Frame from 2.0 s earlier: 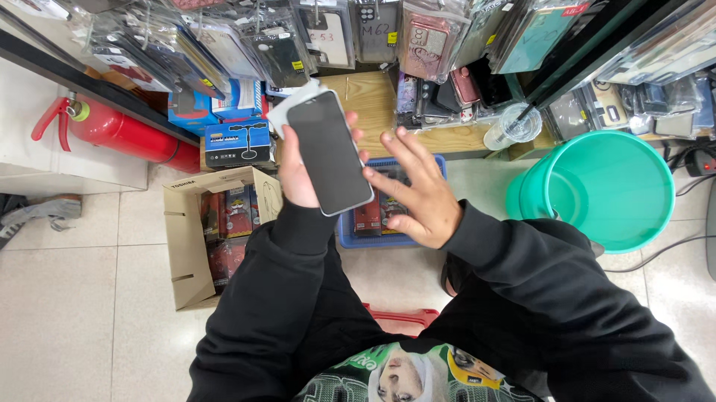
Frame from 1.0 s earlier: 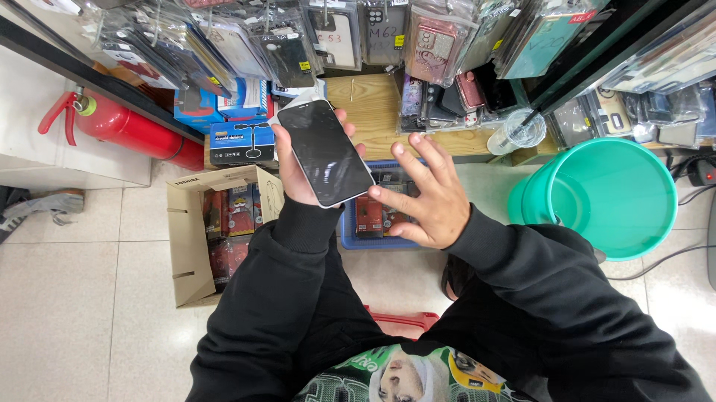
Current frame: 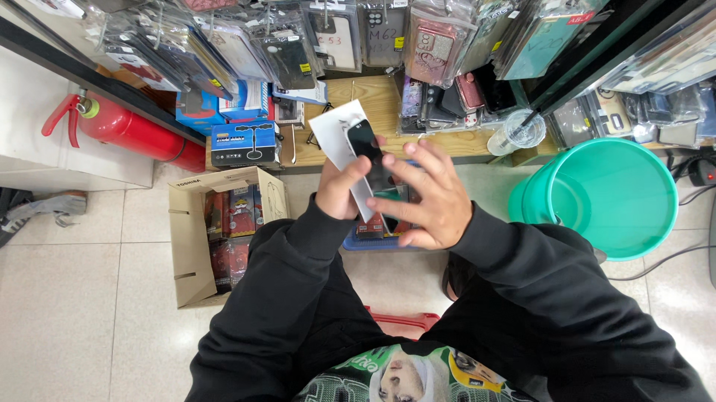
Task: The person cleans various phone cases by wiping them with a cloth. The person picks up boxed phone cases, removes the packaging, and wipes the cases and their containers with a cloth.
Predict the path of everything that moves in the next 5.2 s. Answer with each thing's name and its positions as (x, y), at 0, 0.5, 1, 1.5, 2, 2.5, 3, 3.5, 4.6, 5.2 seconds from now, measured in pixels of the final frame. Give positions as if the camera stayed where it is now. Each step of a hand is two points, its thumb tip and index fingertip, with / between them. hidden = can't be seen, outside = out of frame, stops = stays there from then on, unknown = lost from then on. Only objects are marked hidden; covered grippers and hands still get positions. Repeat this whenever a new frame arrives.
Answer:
glass screen protector: (371, 165) (401, 181) (401, 178) (467, 153) (478, 150) (473, 144) (469, 144) (479, 130) (435, 146) (410, 156)
white labeled paper sleeve: (345, 151) (381, 172) (389, 167) (359, 153) (378, 163) (380, 164) (378, 164) (391, 152) (392, 174) (391, 206)
left hand: (367, 158)/(369, 131) (414, 220)/(408, 149) (422, 203)/(386, 128) (364, 153)/(373, 172) (379, 165)/(375, 179) (377, 157)/(373, 177) (373, 154)/(363, 177) (383, 160)/(365, 176) (395, 170)/(390, 175) (394, 166)/(389, 174)
right hand: (404, 253)/(367, 209) (430, 226)/(393, 173) (412, 176)/(417, 120) (511, 106)/(454, 85) (532, 119)/(463, 90) (524, 99)/(463, 81) (518, 105)/(460, 87) (538, 98)/(502, 67) (453, 127)/(506, 91) (404, 173)/(421, 117)

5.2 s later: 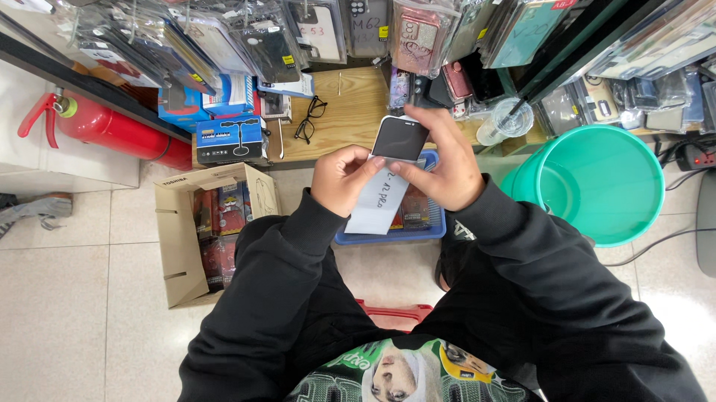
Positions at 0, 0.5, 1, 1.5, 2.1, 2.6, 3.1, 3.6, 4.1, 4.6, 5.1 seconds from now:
white labeled paper sleeve: (378, 199) (378, 189) (360, 175) (377, 175) (424, 156) (381, 189) (415, 145) (541, 174) (530, 208) (522, 217) (493, 200)
red and black product box: (362, 211) (362, 211) (362, 211) (362, 211) (362, 211) (362, 211) (362, 211) (362, 211) (363, 185) (370, 180) (400, 165)
left hand: (381, 158)/(376, 166) (370, 143)/(370, 150) (324, 126)/(339, 130) (364, 145)/(362, 161) (421, 214)/(410, 196) (375, 167)/(364, 198) (347, 120)/(349, 118) (365, 205)/(354, 208) (360, 220)/(354, 214) (363, 206)/(354, 196) (380, 183)/(368, 160)
right hand: (390, 165)/(406, 108) (383, 179)/(390, 128) (361, 216)/(365, 227) (363, 195)/(366, 203) (439, 107)/(437, 126) (389, 165)/(390, 176) (423, 151)/(420, 152) (565, 183)/(568, 210) (549, 211)/(545, 219) (541, 226)/(544, 244) (512, 201)/(508, 190)

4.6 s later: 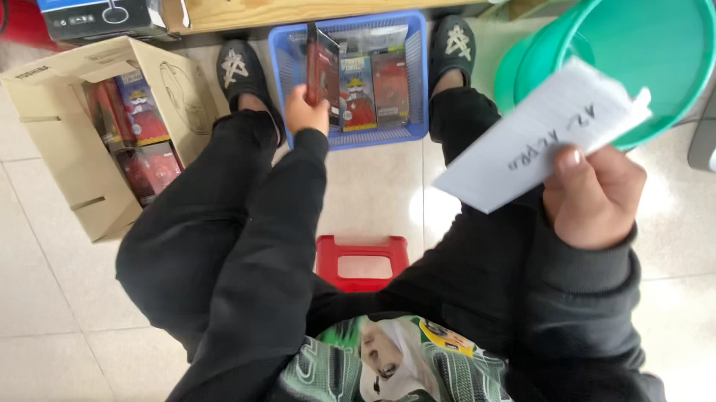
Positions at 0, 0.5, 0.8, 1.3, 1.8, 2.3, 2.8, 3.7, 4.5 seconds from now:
white labeled paper sleeve: (543, 136) (505, 109) (435, 130) (370, 229) (362, 274) (361, 377) outside (443, 376) (352, 313)
red and black product box: (322, 73) (350, 11) (383, 94) (361, 175) (359, 219) (338, 306) (372, 388) (349, 332) (344, 288)
left hand: (323, 105)/(310, 90) (337, 78)/(317, 38) (374, 174)/(366, 81) (330, 226)/(308, 208) (319, 278)/(308, 269) (301, 350)/(265, 358) outside (334, 383)/outside (329, 316)/(309, 315)
right hand: (571, 153)/(566, 175) (534, 112)/(529, 93) (471, 124)/(465, 105) (391, 229)/(384, 216) (381, 277)/(374, 263) (381, 388)/(374, 369) outside (470, 393)/(468, 378) (379, 314)/(383, 309)

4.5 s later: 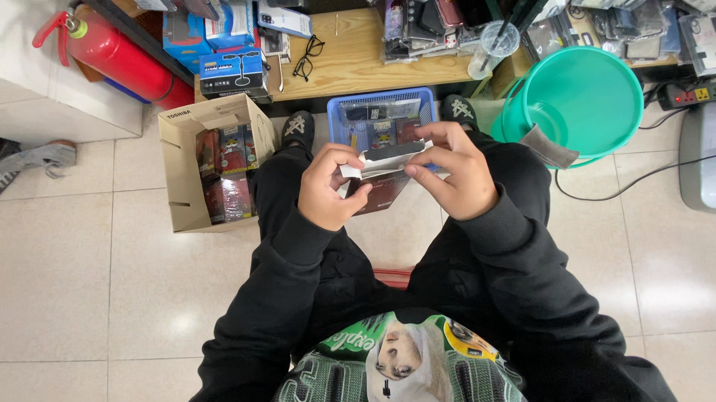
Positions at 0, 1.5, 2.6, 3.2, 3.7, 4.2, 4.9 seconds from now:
red and black product box: (380, 184) (398, 93) (394, 121) (387, 104) (393, 100) (352, 96) (370, 90)
gray cleaning cloth: (549, 147) (549, 147) (549, 147) (549, 147) (549, 147) (549, 147) (590, 109)
left hand: (371, 181)/(360, 166) (385, 86)/(359, 29) (376, 59)/(385, 78) (372, 54)/(377, 44) (411, 107)/(382, 47) (345, 82)/(337, 43) (340, 56)/(385, 59)
right hand: (407, 161)/(410, 161) (412, 67)/(421, 54) (419, 65)/(410, 83) (400, 82)/(404, 63) (411, 78)/(419, 47) (544, 147)/(537, 154) (583, 110)/(597, 110)

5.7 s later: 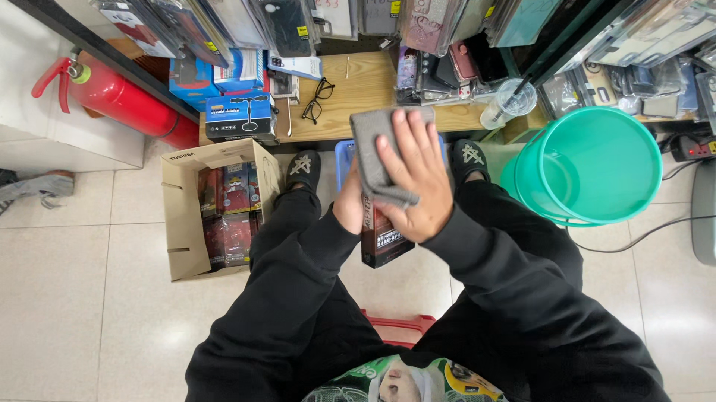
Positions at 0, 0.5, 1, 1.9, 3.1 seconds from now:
red and black product box: (383, 229) (369, 156) (394, 226) (394, 220) (326, 164)
gray cleaning cloth: (388, 154) (374, 193) (414, 178) (437, 162) (387, 207)
left hand: (367, 164)/(372, 135) (343, 147)/(360, 113) (401, 190)/(401, 147) (378, 188)/(395, 168) (283, 175)/(260, 131)
right hand: (373, 205)/(374, 139) (365, 246)/(358, 189) (423, 198)/(406, 151) (452, 152)/(426, 153) (403, 169)/(368, 169)

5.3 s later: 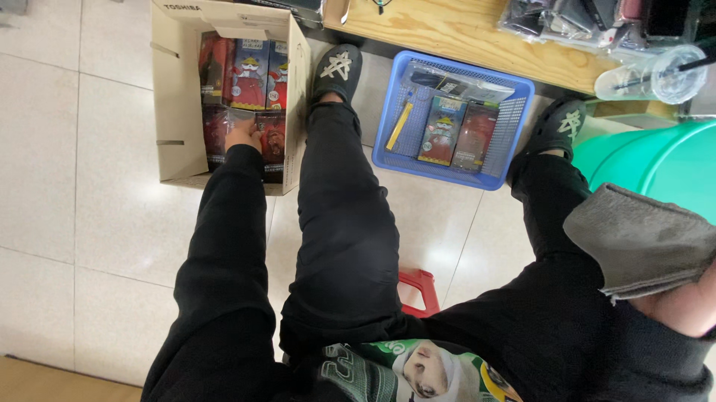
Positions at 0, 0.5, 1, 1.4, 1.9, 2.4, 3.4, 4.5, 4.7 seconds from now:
gray cleaning cloth: hidden (665, 256) (688, 254) outside outside outside outside outside outside
blue and red cartoon product box: (442, 130) (442, 130) (442, 130) (442, 130) (442, 130) (442, 130) (449, 176) (589, 53) (678, 43)
left hand: (259, 133)/(256, 123) (265, 140)/(259, 133) (276, 155)/(267, 143) (265, 154)/(259, 142) (544, 155)/(538, 126) (447, 146)/(421, 120) (439, 171)/(438, 167) (589, 24)/(595, 12) (627, 64)/(634, 33)

